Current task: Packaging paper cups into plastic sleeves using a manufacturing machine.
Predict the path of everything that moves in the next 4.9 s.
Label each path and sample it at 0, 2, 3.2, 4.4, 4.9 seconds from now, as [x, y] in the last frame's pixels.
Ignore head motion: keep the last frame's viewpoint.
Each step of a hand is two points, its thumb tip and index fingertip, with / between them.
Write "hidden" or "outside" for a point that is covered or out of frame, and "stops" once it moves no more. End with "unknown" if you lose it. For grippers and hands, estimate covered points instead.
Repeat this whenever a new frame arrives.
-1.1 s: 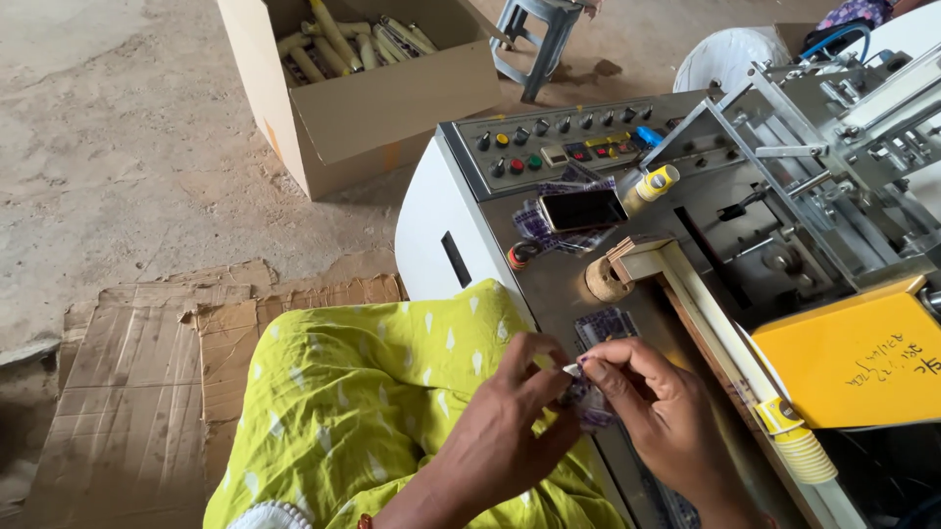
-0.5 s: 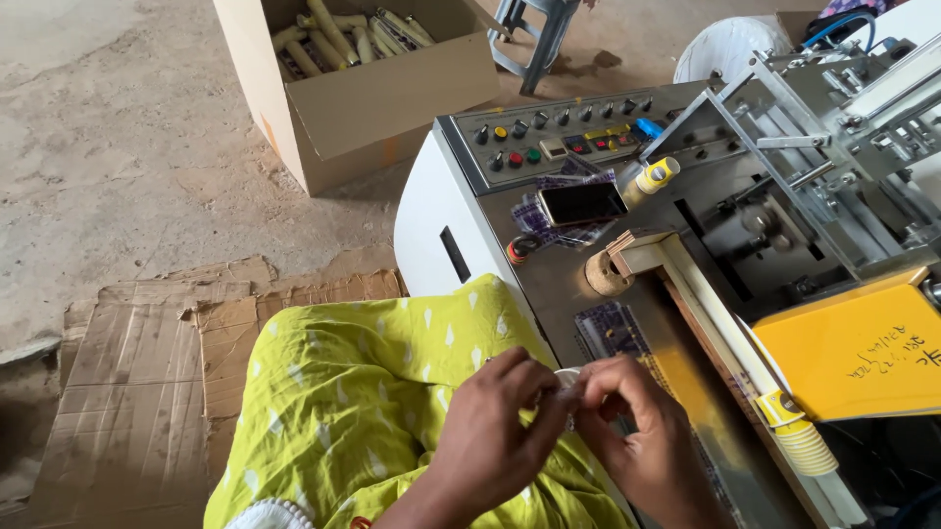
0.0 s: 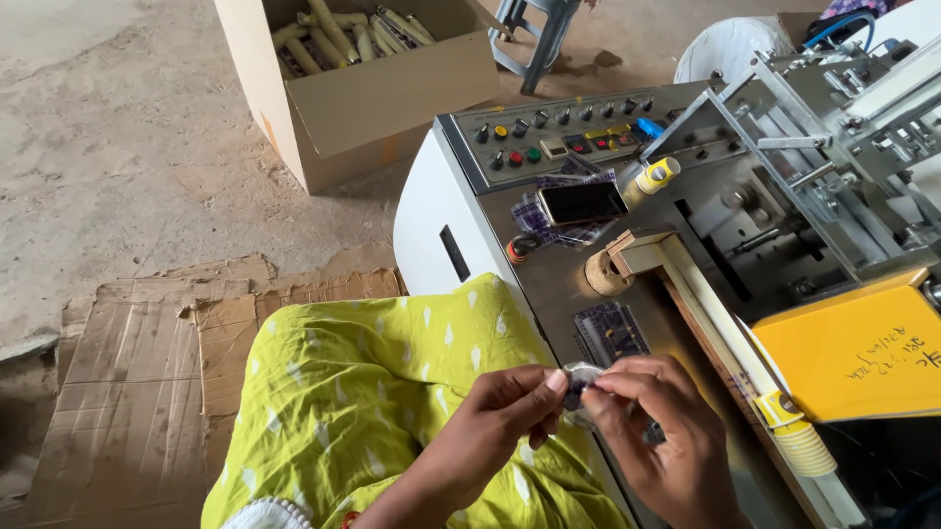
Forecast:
cup stack packed in a printed plastic sleeve: [588, 392] [595, 338] hidden hidden hidden
short stack of yellow paper cups: [795, 435] [795, 435] [795, 435] [795, 435] [770, 379]
long stack of yellow paper cups: hidden hidden outside outside [848, 456]
left hand: [557, 377]/[566, 411] [434, 294]/[423, 287] unknown
right hand: [598, 400]/[605, 384] [618, 404]/[602, 393] outside outside [851, 429]/[857, 451]

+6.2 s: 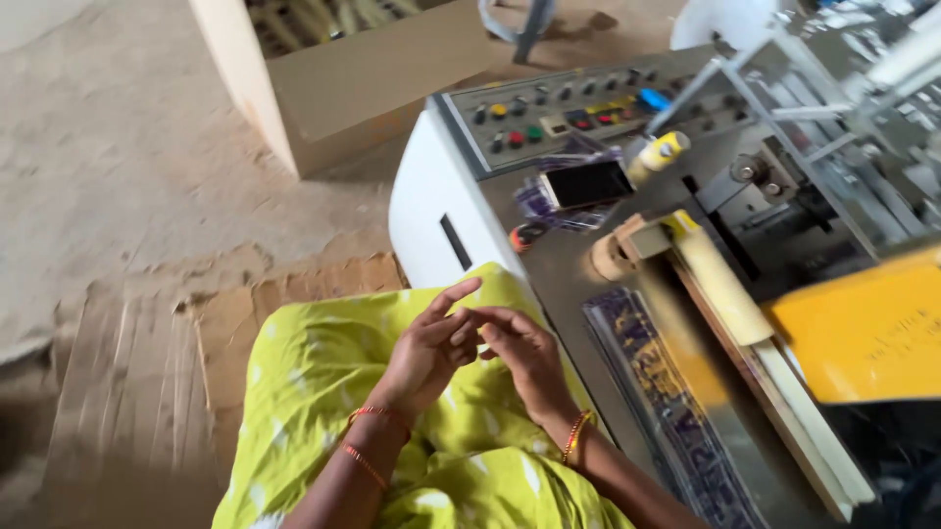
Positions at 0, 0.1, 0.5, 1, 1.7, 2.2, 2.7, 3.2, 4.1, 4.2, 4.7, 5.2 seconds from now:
left hand: [459, 308]/[477, 281] [462, 313]/[481, 283] [463, 316]/[483, 285] [474, 327]/[488, 297] [510, 373]/[525, 344] [523, 392]/[526, 369] [576, 461]/[568, 445] [575, 497]/[566, 484] [576, 502]/[568, 491] [576, 503]/[568, 492] [576, 502]/[563, 490] [566, 497]/[563, 478]
right hand: [490, 329]/[476, 314] [486, 332]/[475, 309] [475, 338]/[471, 308] [488, 327]/[480, 305] [526, 336]/[517, 305] [528, 352]/[532, 337] [591, 419]/[605, 378] [618, 470]/[620, 453] [599, 463]/[598, 438] [600, 466]/[598, 441] [600, 462]/[612, 447] [599, 461]/[599, 445]

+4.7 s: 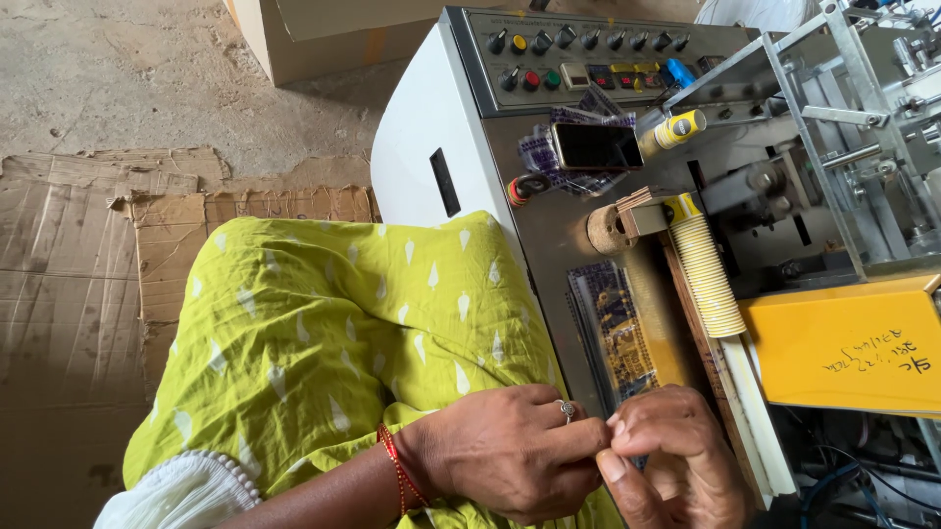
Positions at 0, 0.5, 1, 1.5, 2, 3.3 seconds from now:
left hand: [573, 485]/[561, 471] [562, 478]/[563, 459] [565, 479]/[552, 463] [574, 485]/[599, 460] [577, 478]/[576, 456] [565, 477]/[551, 457]
right hand: [607, 449]/[626, 437] [605, 448]/[607, 431] [630, 440]/[626, 427] [632, 435]/[622, 412] [602, 439]/[590, 408] [610, 425]/[592, 410]

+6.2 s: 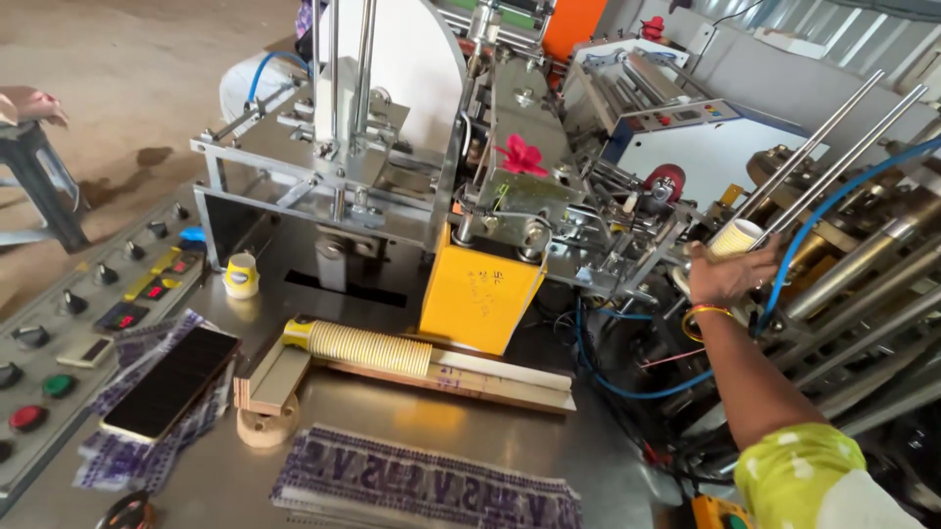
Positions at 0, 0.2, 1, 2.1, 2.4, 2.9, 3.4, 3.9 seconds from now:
short stack of yellow paper cups: [731, 245] [750, 217] [504, 371] [453, 414] stops
clear plastic sleeve with purple print: [426, 485] [426, 485] [426, 485] [426, 485] [426, 485] [447, 519] outside outside
right hand: [692, 241]/[779, 232] [721, 214]/[806, 204] [523, 371]/[533, 364] outside outside outside outside outside

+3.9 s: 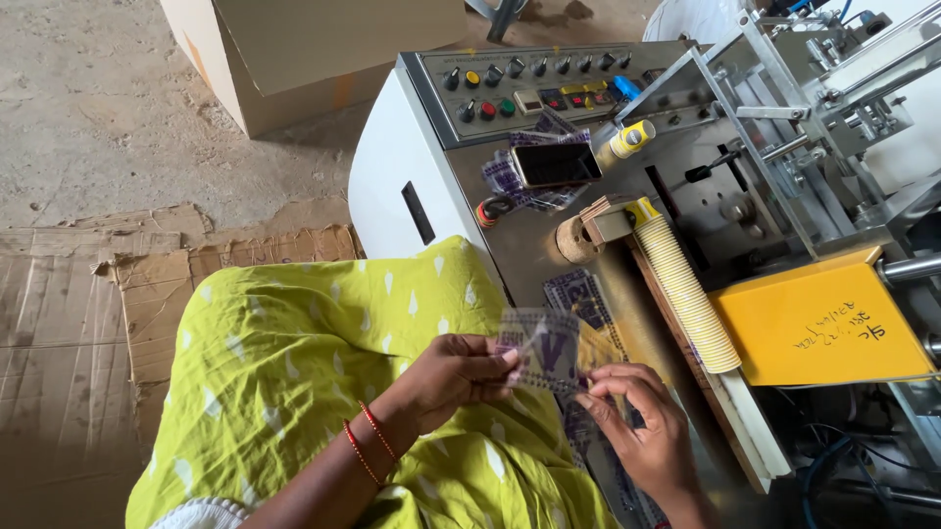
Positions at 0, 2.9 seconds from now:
short stack of yellow paper cups: [712, 345] [740, 343]
clear plastic sleeve with purple print: [551, 357] [445, 343]
left hand: [507, 356]/[515, 367] [347, 321]/[358, 330]
right hand: [585, 402]/[596, 395] [715, 354]/[745, 346]

